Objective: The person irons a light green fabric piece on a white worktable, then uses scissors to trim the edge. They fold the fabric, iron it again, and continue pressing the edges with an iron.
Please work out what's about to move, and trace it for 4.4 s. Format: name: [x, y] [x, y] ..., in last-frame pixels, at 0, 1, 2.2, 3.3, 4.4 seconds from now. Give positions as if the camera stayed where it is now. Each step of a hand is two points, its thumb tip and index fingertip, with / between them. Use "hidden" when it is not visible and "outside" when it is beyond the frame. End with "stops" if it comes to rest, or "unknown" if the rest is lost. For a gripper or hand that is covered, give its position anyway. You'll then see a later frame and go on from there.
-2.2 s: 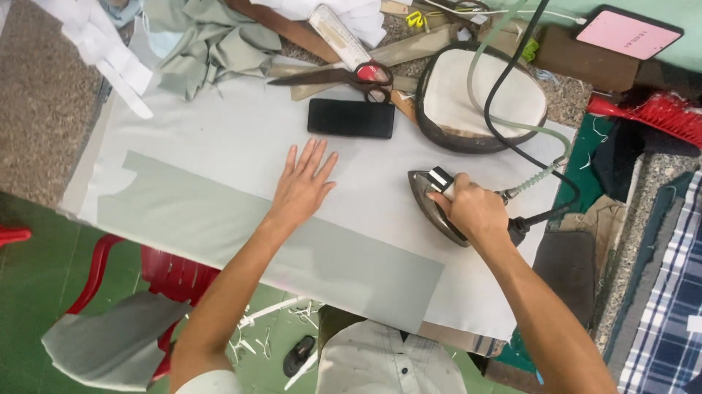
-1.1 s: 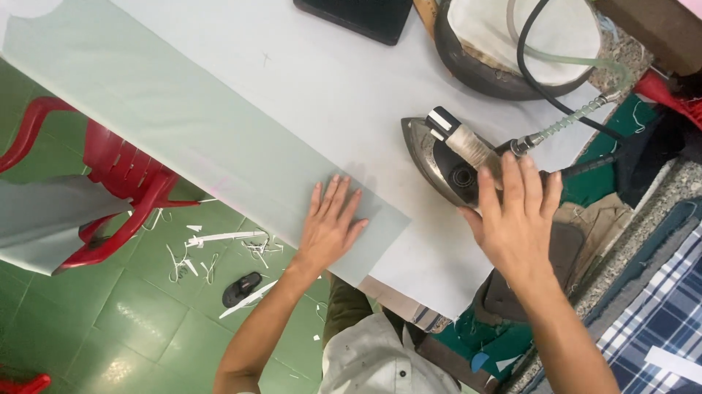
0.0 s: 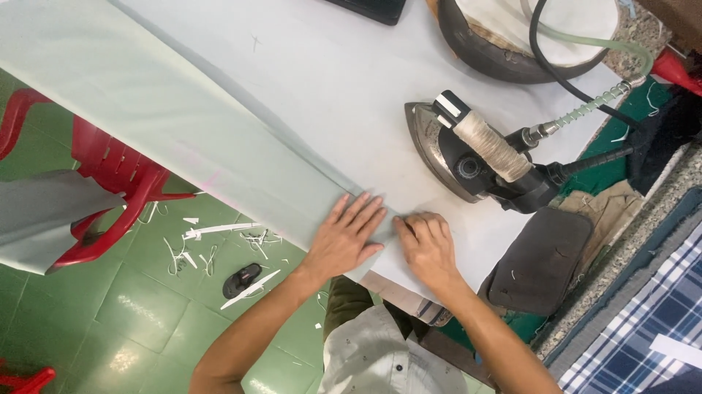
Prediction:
steam iron: [477, 155] [476, 242] [471, 254] [462, 248] [430, 221]
long light green fabric piece: [186, 115] [199, 115] [200, 132] stops
left hand: [387, 247]/[388, 209] [402, 266]/[402, 219] [404, 258]/[403, 214] [368, 226]/[363, 184] [343, 204]/[335, 164]
right hand: [402, 227]/[394, 220] [469, 249]/[484, 215] [448, 274]/[472, 240] [438, 260]/[465, 234] [407, 228]/[428, 202]

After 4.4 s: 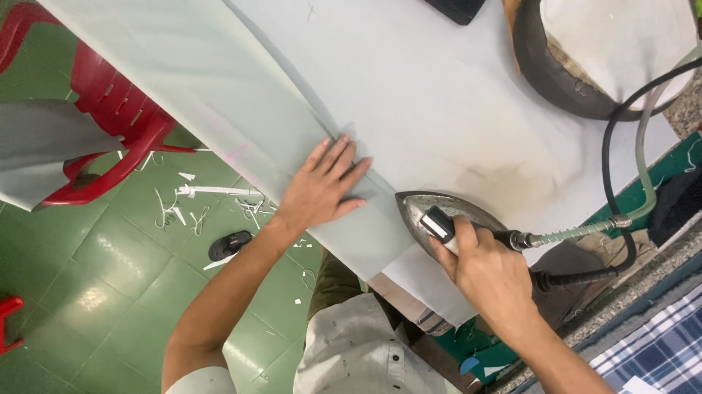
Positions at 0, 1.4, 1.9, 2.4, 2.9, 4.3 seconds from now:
steam iron: [458, 239] [452, 232] [427, 204] [423, 203] [416, 195] [390, 167]
left hand: [370, 203]/[369, 160] [355, 189]/[360, 148] [349, 186]/[351, 143] [323, 163]/[327, 117] [321, 157]/[325, 114] [280, 116]/[285, 73]
right hand: [435, 243]/[462, 220] [429, 240]/[456, 217] [398, 207]/[428, 185] [399, 211]/[424, 181] [391, 202]/[419, 175] [362, 172]/[390, 142]

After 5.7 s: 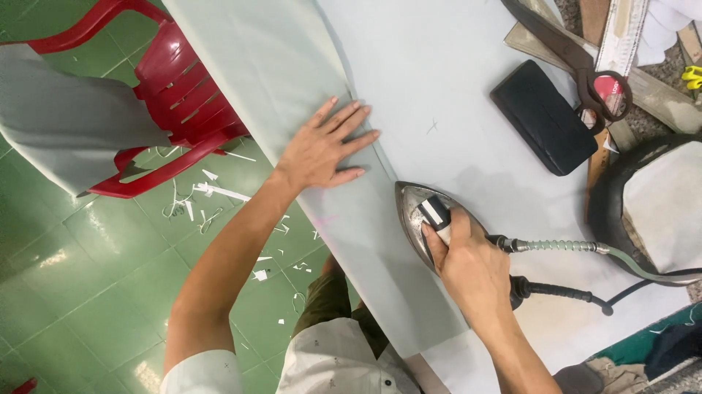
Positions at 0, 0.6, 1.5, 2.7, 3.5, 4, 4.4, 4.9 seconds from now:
steam iron: [445, 233] [438, 221] [430, 203] [430, 203] [430, 203] [429, 196] [424, 202] [409, 168]
black rectangular weight block: [543, 117] [543, 117] [537, 105] [464, 305] [450, 287] stops
left hand: [369, 172]/[382, 133] [366, 168]/[379, 133] [367, 168]/[373, 111] [367, 166]/[370, 112] [356, 147]/[367, 108] [341, 125]/[355, 89] stops
right hand: [426, 229]/[454, 218] [417, 215]/[449, 204] [511, 118]/[541, 98] [453, 321]/[474, 300] [427, 261]/[450, 243] [412, 206]/[439, 170] [403, 203]/[434, 178] [385, 156]/[418, 147]

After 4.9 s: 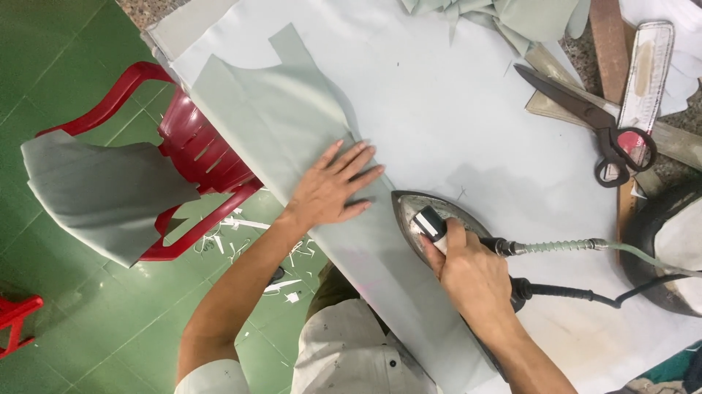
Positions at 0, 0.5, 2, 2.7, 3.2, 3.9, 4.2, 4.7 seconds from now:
steam iron: [445, 240] [447, 240] [413, 190] [414, 194] [414, 197] [416, 193] stops
long light green fabric piece: [364, 235] [364, 235] [364, 235] [364, 235] [364, 235] [364, 235] [340, 201] [344, 213]
black rectangular weight block: [496, 351] [496, 351] [496, 351] [496, 339] [451, 285] stops
left hand: [374, 203]/[385, 168] [351, 172]/[360, 135] [339, 190]/[325, 137] [488, 334]/[486, 343] [448, 286]/[471, 280] [273, 46]/[251, 9] [304, 87]/[297, 50] [336, 138]/[326, 117]
right hand: [425, 242]/[454, 226] [427, 245]/[456, 224] [386, 178]/[418, 173] [387, 180]/[415, 172] [386, 186]/[414, 169] stops

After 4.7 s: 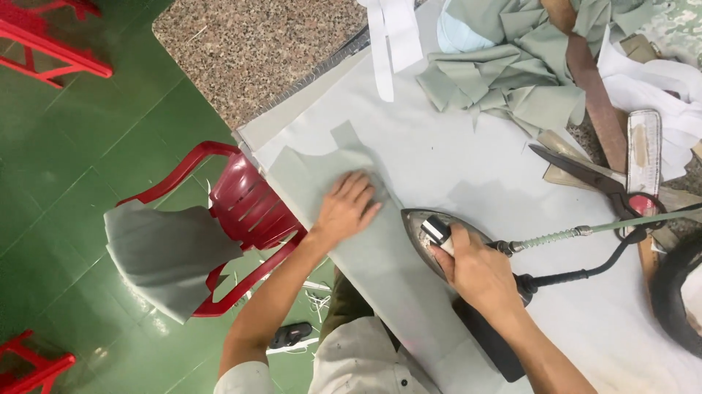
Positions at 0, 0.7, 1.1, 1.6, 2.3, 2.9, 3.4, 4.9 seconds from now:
steam iron: [455, 250] [455, 248] [455, 248] [451, 242] [427, 211] [428, 215] [428, 214] [407, 190]
long light green fabric piece: [386, 268] [388, 266] [382, 262] [377, 252] [376, 248] [369, 239] [374, 244] [365, 241]
left hand: [382, 205]/[373, 189] [399, 218]/[408, 191] [371, 201]/[381, 174] [371, 198]/[381, 171] [363, 189]/[356, 172] [353, 164]/[345, 161] [360, 188]/[368, 159] [345, 147]/[359, 139]
right hand: [435, 248]/[456, 229] [436, 252]/[455, 227] [435, 255]/[457, 229] [431, 251]/[456, 225] [405, 214]/[432, 198] [409, 219]/[437, 200] [409, 219]/[435, 200] [389, 191]/[417, 175]

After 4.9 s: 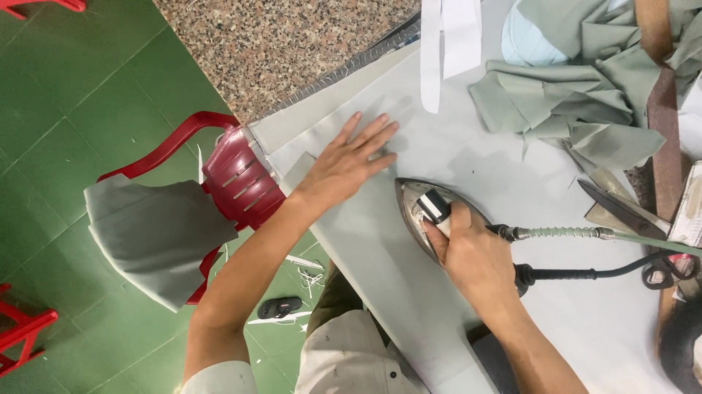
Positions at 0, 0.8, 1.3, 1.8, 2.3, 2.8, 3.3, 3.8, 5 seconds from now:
steam iron: [448, 228] [448, 228] [449, 227] [462, 247] [461, 246] [445, 218] [445, 217] [440, 207] [423, 179]
left hand: [377, 163]/[395, 158] [369, 143]/[364, 149] [395, 186]/[405, 169] [379, 190]/[388, 156] [379, 187]/[389, 154] [380, 189]/[389, 154] [379, 191]/[390, 155] [373, 177]/[381, 139] [368, 189]/[367, 155]
right hand: [427, 227]/[459, 210] [426, 226]/[459, 214] [425, 229]/[458, 209] [440, 251]/[469, 230] [439, 250]/[467, 230] [423, 220]/[454, 202] [423, 222]/[454, 202] [417, 209]/[448, 190] [396, 166]/[432, 160]

